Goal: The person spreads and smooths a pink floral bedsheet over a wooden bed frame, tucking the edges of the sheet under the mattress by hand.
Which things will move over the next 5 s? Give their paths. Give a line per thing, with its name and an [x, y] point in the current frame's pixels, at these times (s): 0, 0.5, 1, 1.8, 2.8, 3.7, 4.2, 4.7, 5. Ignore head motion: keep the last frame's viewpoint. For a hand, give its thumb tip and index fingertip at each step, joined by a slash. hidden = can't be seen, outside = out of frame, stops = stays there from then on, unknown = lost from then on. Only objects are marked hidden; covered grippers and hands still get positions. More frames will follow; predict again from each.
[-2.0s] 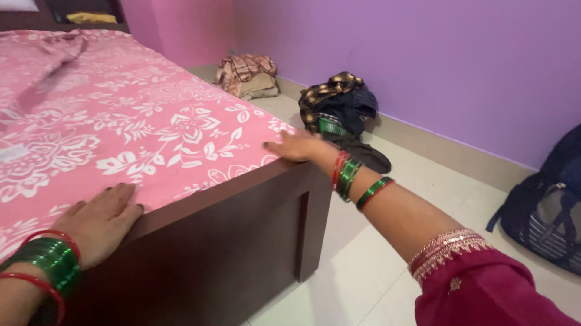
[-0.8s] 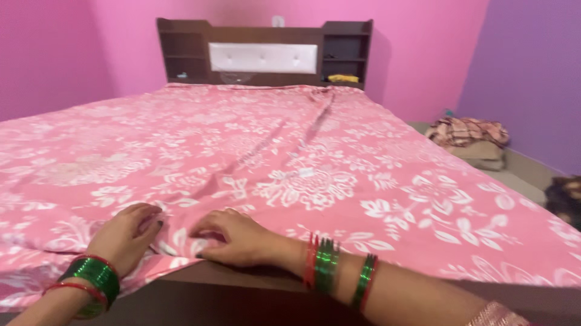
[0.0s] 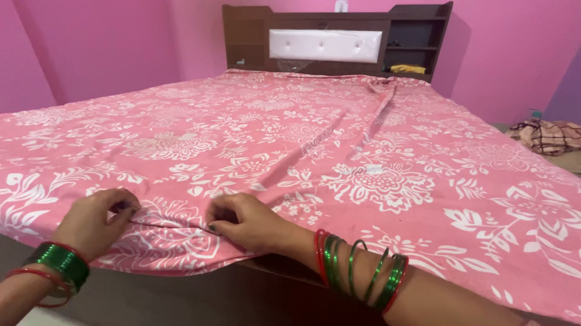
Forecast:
pink floral bedsheet: [286, 140] [292, 145] [321, 158] [312, 147] [315, 142] [311, 140] [331, 147] [326, 146] [320, 140]
left hand: [135, 210]/[136, 208] [223, 225]/[223, 212] [213, 211]/[212, 189] [195, 211]/[192, 186] [235, 195]/[242, 176] [242, 192]/[249, 174] [258, 237]/[268, 199] [319, 223]/[334, 207] [312, 224]/[325, 210]
right hand: [209, 228]/[210, 227] [242, 242]/[227, 216] [249, 205]/[251, 188] [188, 251]/[205, 252] [240, 235]/[235, 241] [167, 243]/[167, 241] [319, 285]/[304, 258] [375, 265]/[368, 222] [452, 254]/[420, 209]

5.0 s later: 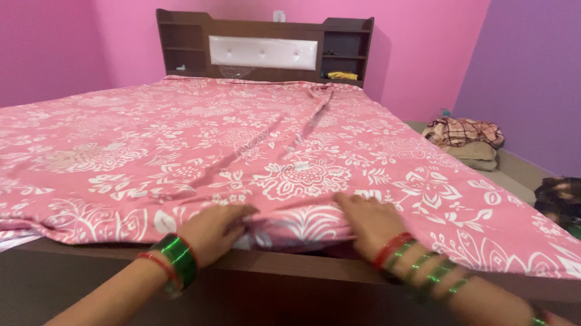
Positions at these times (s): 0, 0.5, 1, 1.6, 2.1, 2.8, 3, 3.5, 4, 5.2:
pink floral bedsheet: [243, 140] [246, 141] [258, 140] [250, 142] [256, 153] [278, 150] [279, 148] [277, 150] [288, 150] [325, 161]
left hand: [241, 221]/[253, 207] [313, 239]/[322, 207] [350, 255]/[347, 232] [310, 265]/[294, 255] [274, 237]/[265, 242] [166, 226]/[162, 230] [166, 231]/[160, 234] [176, 234]/[173, 231] [254, 248]/[244, 251] [282, 242]/[276, 250]
right hand: [364, 234]/[338, 198] [383, 275]/[360, 236] [429, 273]/[404, 249] [433, 272]/[419, 264] [280, 279]/[280, 262] [202, 258]/[213, 259] [202, 259]/[216, 275] [247, 267]/[261, 262] [309, 264]/[323, 274] [303, 266]/[315, 275]

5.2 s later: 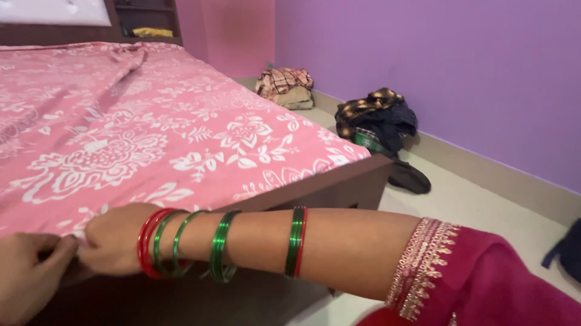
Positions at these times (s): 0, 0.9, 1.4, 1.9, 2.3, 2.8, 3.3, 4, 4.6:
pink floral bedsheet: [91, 122] [95, 114] [104, 110] [135, 105] [216, 106] [244, 114] [226, 96] [206, 106] [201, 103]
left hand: [72, 239]/[70, 251] [135, 241]/[128, 256] [181, 218]/[198, 222] [248, 174]/[259, 175] [283, 186]/[297, 162] [269, 190]/[282, 175] [276, 194]/[288, 178] [281, 194]/[291, 180] [281, 193]/[291, 179]
right hand: [84, 255]/[115, 256] [177, 220]/[169, 227] [223, 210]/[217, 215] [280, 193]/[262, 199] [315, 175]/[306, 176] [317, 164]/[321, 174] [328, 142]/[332, 168] [341, 133]/[347, 157] [334, 144]/[357, 158]

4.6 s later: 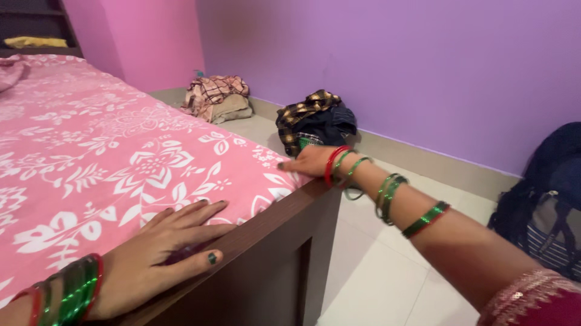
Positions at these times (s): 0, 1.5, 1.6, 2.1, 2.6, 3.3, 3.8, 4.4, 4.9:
pink floral bedsheet: [77, 145] [82, 146] [82, 146] [83, 143] [86, 143] [93, 141] [88, 145] [88, 146] [105, 142]
left hand: [213, 258]/[229, 228] [211, 263]/[225, 230] [211, 263]/[223, 231] [208, 262]/[222, 229] [208, 260]/[221, 230] [208, 261]/[223, 228] [208, 261]/[225, 226] [204, 257]/[222, 228] [201, 263]/[219, 230]
right hand: [281, 167]/[311, 179] [276, 162]/[304, 167] [273, 162]/[298, 167] [273, 161]/[291, 169] [284, 165]/[294, 179] [264, 166]/[285, 164] [240, 150]/[268, 146] [267, 160]/[291, 157] [271, 164]/[286, 157]

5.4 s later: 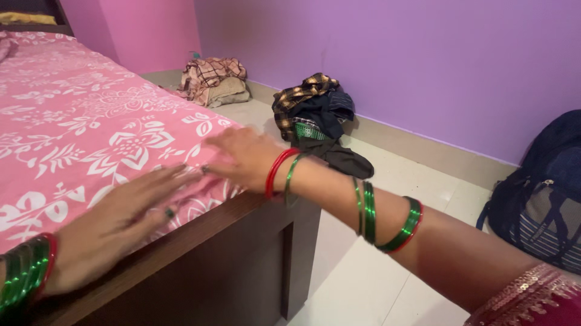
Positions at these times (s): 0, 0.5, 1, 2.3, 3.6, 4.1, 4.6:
pink floral bedsheet: [73, 122] outside outside outside outside outside outside
left hand: [163, 210]/[184, 173] [164, 227]/[172, 184] [88, 250]/[78, 200] outside outside outside outside/[28, 299]
right hand: [204, 169]/[202, 140] [189, 184]/[188, 167] [85, 224]/[101, 195] outside unknown

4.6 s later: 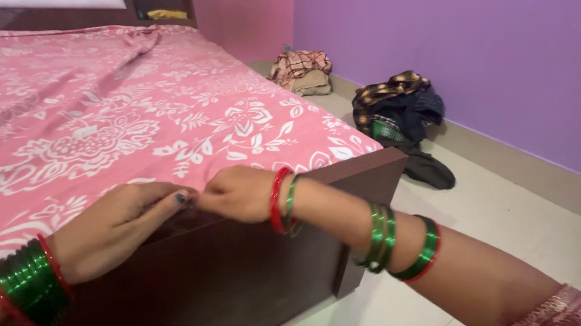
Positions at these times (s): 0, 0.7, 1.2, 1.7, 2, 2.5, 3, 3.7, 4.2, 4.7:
pink floral bedsheet: [100, 104] [220, 93] [111, 92] outside outside outside outside outside outside outside
left hand: [186, 194]/[196, 201] [260, 179]/[273, 156] [115, 191]/[115, 165] outside outside outside outside outside outside outside
right hand: [193, 206]/[212, 210] [303, 155]/[302, 138] [275, 145]/[288, 139] [51, 229]/[64, 197] [52, 220]/[63, 190] [46, 213]/[60, 184] outside outside outside outside

